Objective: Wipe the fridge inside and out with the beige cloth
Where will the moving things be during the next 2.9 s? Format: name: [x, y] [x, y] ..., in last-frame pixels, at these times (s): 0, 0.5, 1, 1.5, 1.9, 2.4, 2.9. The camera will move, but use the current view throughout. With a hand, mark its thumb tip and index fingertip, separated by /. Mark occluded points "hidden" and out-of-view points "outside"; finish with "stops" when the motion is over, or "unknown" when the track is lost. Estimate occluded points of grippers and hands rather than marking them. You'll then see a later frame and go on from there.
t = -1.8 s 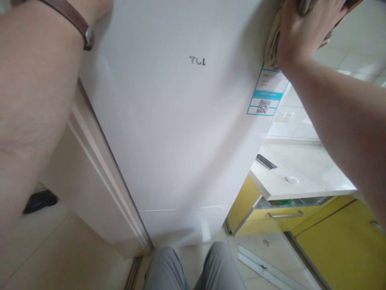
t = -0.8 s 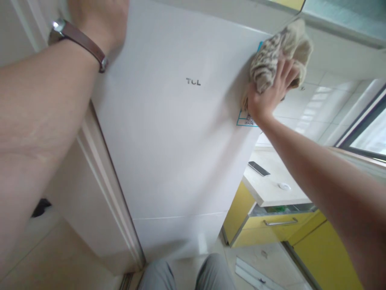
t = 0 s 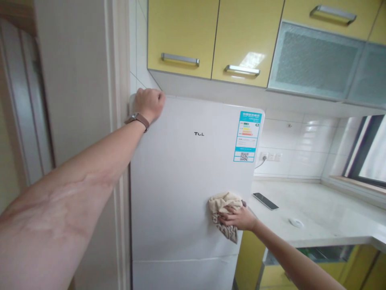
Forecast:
beige patterned cloth: [226, 214] [229, 119] [227, 108] [229, 108] stops
left hand: [165, 93]/[163, 102] [165, 92]/[164, 103] [163, 93]/[162, 99] [164, 92]/[161, 98] [163, 91]/[159, 97] [163, 90]/[155, 95] [163, 91]/[156, 95]
right hand: [230, 219]/[220, 223] [220, 136]/[216, 117] [214, 118]/[219, 99] [214, 118]/[220, 98] [214, 119]/[222, 99] [213, 118]/[224, 98] [216, 120]/[229, 97]

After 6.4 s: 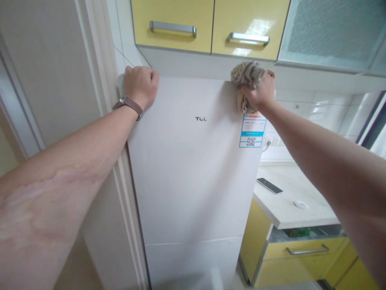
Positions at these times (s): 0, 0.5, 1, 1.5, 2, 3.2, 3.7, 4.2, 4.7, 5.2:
beige patterned cloth: [250, 81] [252, 83] [260, 88] [260, 102] [257, 127] [245, 166] [240, 190] [239, 217] [233, 238] [232, 129]
left hand: [159, 67]/[163, 80] [158, 68]/[162, 79] [152, 71]/[155, 81] [153, 70]/[157, 78] [153, 72]/[155, 77] [153, 73]/[149, 76] [153, 71]/[147, 73] [151, 69]/[144, 73] [154, 73]/[152, 79] [152, 73]/[155, 82]
right hand: [240, 82]/[243, 80] [242, 87]/[249, 69] [248, 91]/[257, 76] [246, 113]/[255, 97] [243, 138]/[251, 123] [240, 170]/[238, 163] [236, 195]/[233, 190] [235, 222]/[231, 218] [237, 239]/[226, 240] [224, 142]/[222, 130]

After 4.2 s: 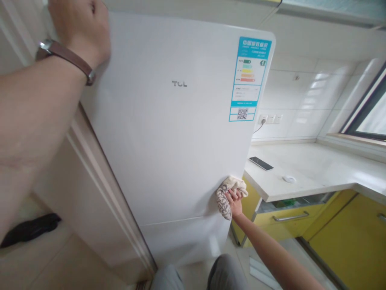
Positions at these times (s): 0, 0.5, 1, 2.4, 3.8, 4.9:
beige patterned cloth: [230, 195] [225, 213] [222, 100] [194, 104] [196, 220] [188, 28]
left hand: [97, 2]/[94, 16] [102, 10]/[109, 26] [101, 10]/[113, 33] [102, 3]/[115, 29] [103, 8]/[114, 27] [103, 3]/[120, 25]
right hand: [227, 200]/[223, 196] [229, 213]/[218, 215] [212, 116]/[210, 101] [180, 123]/[179, 100] [199, 222]/[194, 226] [163, 39]/[172, 12]

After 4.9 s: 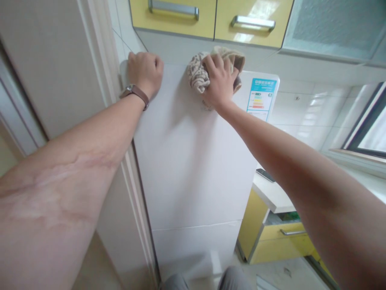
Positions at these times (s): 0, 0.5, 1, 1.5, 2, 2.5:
beige patterned cloth: [215, 71] [210, 77] [199, 99] [186, 138] [179, 204] [207, 223]
right hand: [196, 78]/[203, 60] [192, 92]/[196, 73] [183, 117]/[184, 101] [178, 153]/[172, 143] [177, 212]/[169, 212] [210, 228]/[201, 236]

